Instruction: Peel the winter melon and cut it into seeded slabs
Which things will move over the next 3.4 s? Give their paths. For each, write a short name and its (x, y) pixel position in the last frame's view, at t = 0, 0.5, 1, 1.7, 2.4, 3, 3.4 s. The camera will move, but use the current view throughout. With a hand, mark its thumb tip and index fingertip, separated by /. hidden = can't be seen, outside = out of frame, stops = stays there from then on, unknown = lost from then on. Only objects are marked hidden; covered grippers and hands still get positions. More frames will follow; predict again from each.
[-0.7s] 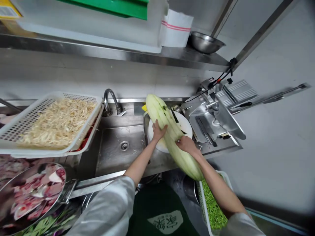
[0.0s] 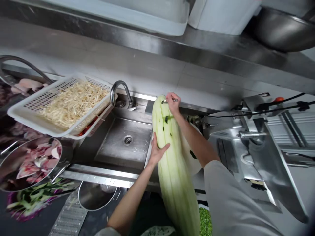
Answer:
metal vegetable peeler: (169, 100) (169, 115) (177, 148) (213, 182) (167, 108) (174, 147) hidden
bunch of pale melon peel strips: hidden hidden hidden hidden (115, 161) (135, 144) hidden
left hand: (168, 144)/(153, 133) (169, 144)/(153, 132) (158, 129)/(154, 124) (168, 115)/(161, 109) (113, 154)/(110, 154) (146, 137)/(148, 134) (164, 125)/(161, 121)
right hand: (168, 91)/(167, 99) (174, 112)/(173, 120) (182, 150)/(183, 159) (214, 173)/(219, 189) (168, 95)/(167, 103) (175, 144)/(174, 149) unknown

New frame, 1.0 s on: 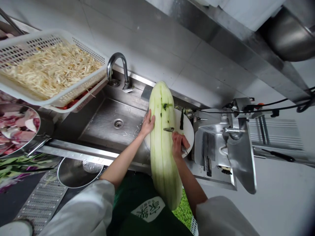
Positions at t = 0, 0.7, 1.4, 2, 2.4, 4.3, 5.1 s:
metal vegetable peeler: (174, 133) (202, 162) (169, 94) (171, 131) hidden (162, 142) (196, 118)
bunch of pale melon peel strips: hidden hidden (108, 140) (131, 126) hidden (113, 131) (138, 126)
left hand: (155, 115)/(151, 110) (167, 103)/(160, 95) (105, 134)/(102, 133) (142, 121)/(144, 118) (162, 111)/(159, 107) (118, 129)/(115, 123) (136, 119)/(135, 120)
right hand: (179, 134)/(178, 143) (204, 155)/(205, 169) (173, 81)/(170, 89) (174, 128)/(170, 134) unknown

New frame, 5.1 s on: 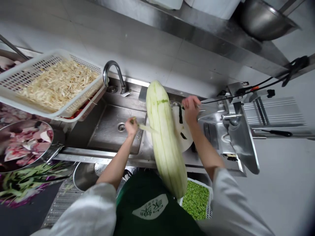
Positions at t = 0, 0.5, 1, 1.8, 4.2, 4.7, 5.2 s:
metal vegetable peeler: (188, 108) (166, 93) (190, 151) (190, 113) (173, 118) (195, 139) (170, 97)
bunch of pale melon peel strips: (139, 125) (132, 133) hidden hidden (118, 127) (154, 99) (144, 107)
left hand: (136, 119)/(136, 120) (133, 130)/(134, 132) (156, 110)/(142, 100) (166, 101)/(156, 95) (121, 131)/(110, 124) (159, 100)/(155, 98) (157, 100)/(156, 97)
right hand: (190, 93)/(190, 105) (172, 84)/(168, 93) (192, 141)/(196, 152) (200, 102)/(197, 111) (176, 109)/(177, 119) (193, 129)/(194, 138) (166, 97)/(167, 99)

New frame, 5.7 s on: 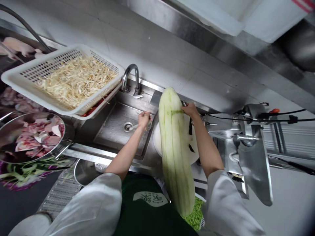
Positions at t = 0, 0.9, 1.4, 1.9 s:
large pale green winter melon: (176, 149) (176, 149) (176, 149) (173, 143)
metal vegetable peeler: (186, 105) (171, 104) (164, 131) (199, 159)
bunch of pale melon peel strips: (147, 122) (145, 128) (116, 142) hidden
left hand: (151, 112)/(149, 113) (152, 124)/(151, 123) (122, 137)/(122, 135) (163, 119)/(159, 121)
right hand: (182, 109)/(183, 110) (171, 96)/(170, 102) (159, 135)/(162, 139) (198, 155)/(196, 160)

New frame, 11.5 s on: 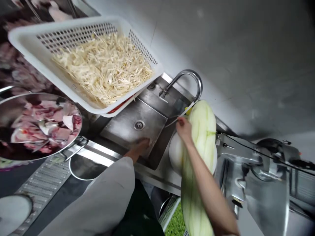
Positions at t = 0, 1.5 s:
left hand: (152, 143)/(154, 141) (150, 118)/(152, 117)
right hand: (179, 123)/(177, 119) (161, 154)/(159, 151)

